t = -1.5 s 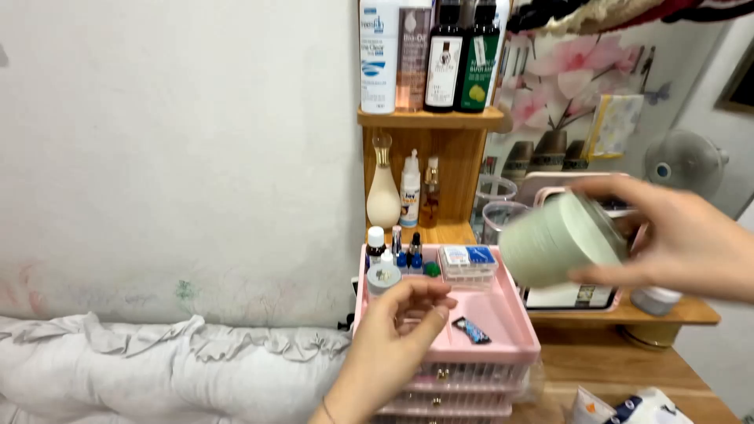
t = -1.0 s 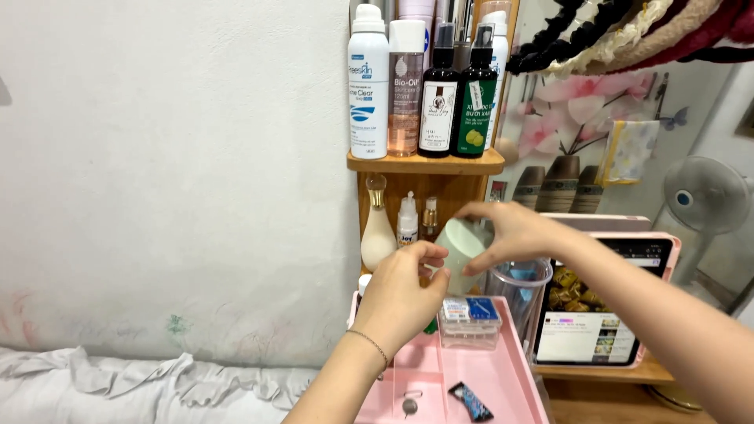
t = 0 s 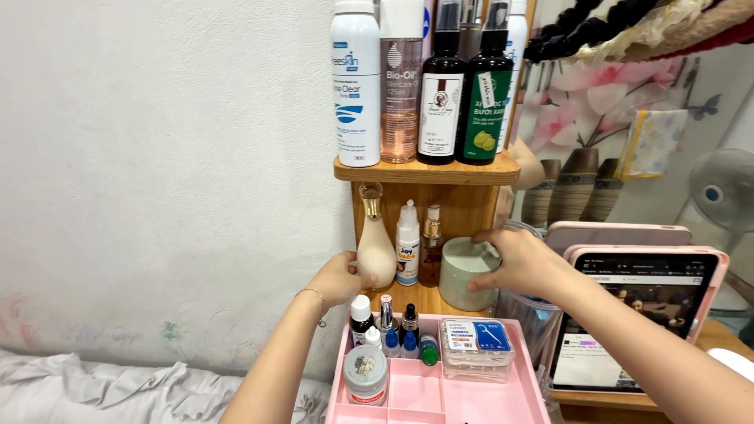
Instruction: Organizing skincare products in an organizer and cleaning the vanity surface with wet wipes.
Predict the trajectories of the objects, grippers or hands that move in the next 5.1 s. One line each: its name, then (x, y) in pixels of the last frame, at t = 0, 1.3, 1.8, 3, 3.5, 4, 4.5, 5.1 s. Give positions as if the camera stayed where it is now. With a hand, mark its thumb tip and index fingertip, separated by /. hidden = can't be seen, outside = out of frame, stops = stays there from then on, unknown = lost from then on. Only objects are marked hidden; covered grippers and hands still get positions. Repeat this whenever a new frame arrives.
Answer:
brown medicine bottle with white cap: hidden outside outside (402, 272) (387, 287) stops
left hand: (377, 279)/(361, 258) outside (384, 408)/(388, 381) (341, 319)/(345, 303) outside outside outside outside
right hand: (470, 290)/(474, 238) outside outside/(666, 403) (400, 287)/(418, 247) outside outside outside/(513, 412) outside

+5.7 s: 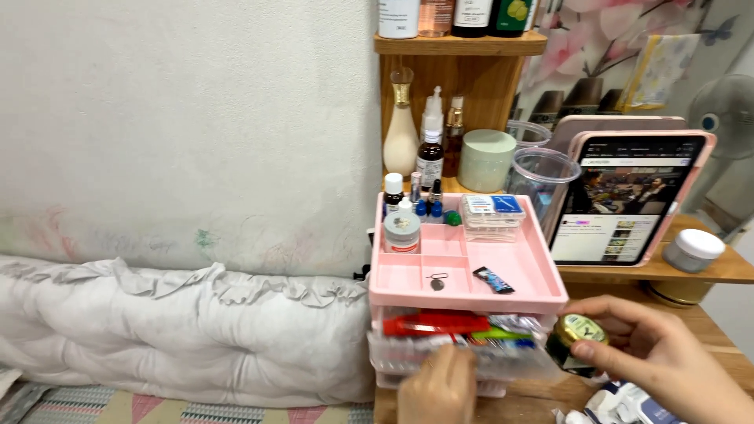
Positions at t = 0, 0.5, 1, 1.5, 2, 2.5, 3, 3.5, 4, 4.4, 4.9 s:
brown medicine bottle with white cap: (429, 159) (429, 159) (429, 159) (429, 159) (429, 159) (429, 159) (429, 159) (429, 159) (429, 159) (444, 162) (441, 163)
small balm jar with gold lid: (577, 342) (411, 327) (411, 324) (413, 333) hidden hidden hidden hidden hidden hidden hidden
clear ribbed drawer with gold knob: (462, 347) (469, 349) (476, 350) (482, 351) (447, 329) (467, 321) stops
white tube with orange drop logo: (614, 356) (614, 356) (614, 356) (614, 356) (614, 356) (614, 356) (608, 352) (643, 95) (481, 144) (477, 150) (472, 148)
right hand: (579, 349)/(571, 317) (412, 348)/(403, 305) (419, 349)/(420, 323) (421, 336)/(417, 316) (460, 313)/(453, 301) (666, 328)/(659, 318) (613, 346)/(614, 348) (659, 101)/(636, 105) (479, 137)/(479, 141) stops

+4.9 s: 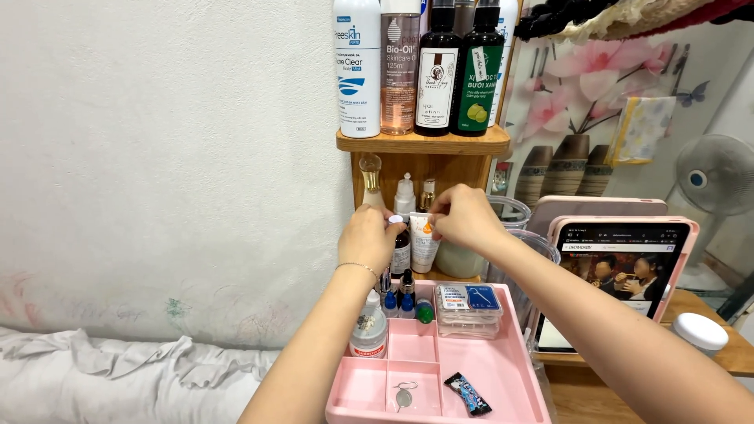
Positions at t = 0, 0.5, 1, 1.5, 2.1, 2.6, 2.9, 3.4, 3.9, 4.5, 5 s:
brown medicine bottle with white cap: (399, 246) (394, 243) (431, 244) (430, 247) (427, 246) (424, 242) (424, 240) (430, 239) stops
white tube with orange drop logo: (423, 240) (410, 239) (411, 237) (411, 235) (401, 236) (400, 240) (400, 240) (400, 239) (407, 240) stops
left hand: (401, 226)/(389, 222) (395, 224)/(382, 221) (434, 226)/(422, 219) (409, 214)/(404, 207) (386, 209)/(389, 210) (384, 215)/(388, 214) (390, 215)/(389, 214) (392, 227)/(395, 213) (393, 229)/(394, 218) (407, 227)/(395, 215) (434, 230)/(419, 207)
right hand: (433, 218)/(434, 220) (407, 215)/(408, 217) (443, 218)/(435, 208) (425, 241)/(433, 222) (425, 235)/(432, 222) (423, 230)/(430, 219) (424, 224)/(432, 214) (464, 211)/(469, 211) (483, 216)/(484, 215) (484, 213)/(484, 213) (533, 216)/(526, 210)

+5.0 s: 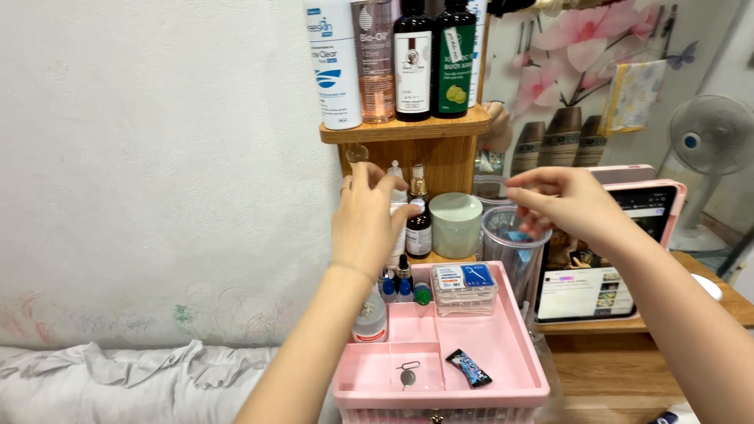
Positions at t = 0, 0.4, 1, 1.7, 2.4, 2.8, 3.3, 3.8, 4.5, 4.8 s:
grey jar with white lid: (707, 289) (707, 289) (707, 289) (707, 289) (680, 291) (727, 272) (468, 184) (454, 186) stops
left hand: (418, 216)/(402, 196) outside outside outside (660, 312)/(648, 296) (562, 270)/(555, 249) (427, 266)/(424, 249) (419, 278)/(420, 261) (662, 362)/(646, 330) (625, 340)/(602, 314)
right hand: (514, 196)/(509, 191) (629, 389)/(615, 375) outside (580, 410)/(572, 389) (661, 306)/(672, 271) (708, 284)/(691, 240) (453, 196)/(475, 155) (458, 202)/(474, 156) (706, 227)/(693, 225) (679, 220)/(655, 226)

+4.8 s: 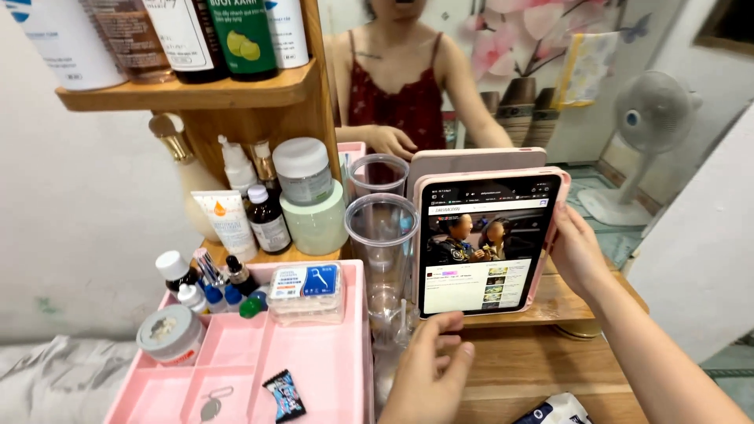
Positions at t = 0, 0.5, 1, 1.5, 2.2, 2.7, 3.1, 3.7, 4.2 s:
tablet in pink case: (487, 244) (553, 253) outside outside outside stops
blue pack of milk cartons: hidden (454, 294) (454, 294) (454, 294) (492, 270) (484, 283) (495, 422) outside outside
left hand: (469, 349)/(458, 317) (460, 347)/(436, 315) outside outside (523, 357)/(513, 339) (470, 378)/(457, 345) outside/(394, 419) outside outside
right hand: (564, 206)/(544, 212) (638, 208)/(624, 207) (659, 409)/(612, 403) outside (513, 266)/(517, 231) (492, 295)/(507, 257) outside/(523, 378) outside (410, 280)/(412, 247)

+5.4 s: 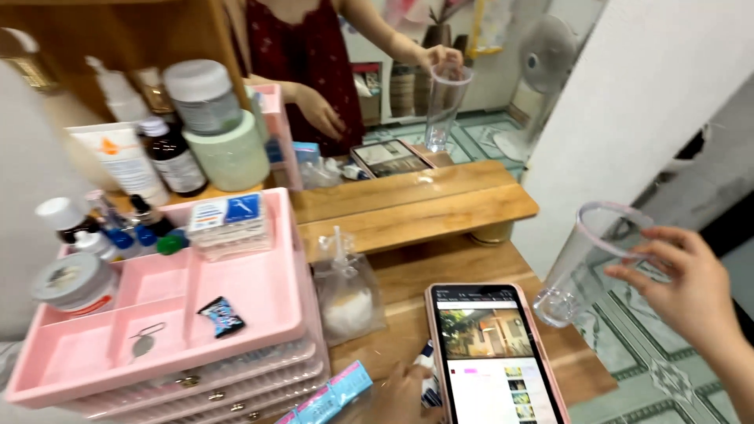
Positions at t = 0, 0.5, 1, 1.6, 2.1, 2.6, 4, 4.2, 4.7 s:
clear plastic cup: (589, 261) (609, 304) (610, 304) hidden hidden hidden hidden hidden hidden
crumpled white wet wipe: hidden (416, 415) (446, 348) (472, 198) (395, 233) (449, 199) (493, 206) (442, 200) (312, 219)
small clear plastic bag with trash: (349, 297) (349, 297) (349, 297) (330, 284) (354, 269) (363, 280) (370, 291) (374, 294) (371, 315)
left hand: (432, 411)/(424, 376) (407, 409)/(403, 403) (441, 369)/(433, 343) (381, 271)/(318, 252) (371, 266)/(328, 241) (351, 270)/(342, 259) (361, 290)/(343, 271) (362, 297)/(348, 275) (361, 324)/(340, 296)
right hand: (613, 271)/(632, 260) (609, 327)/(626, 297) (561, 312)/(562, 278) (471, 210)/(474, 201) (411, 247)/(401, 237) (458, 215)/(458, 213) (492, 223)/(490, 213) (453, 216)/(448, 206) (324, 235)/(312, 225)

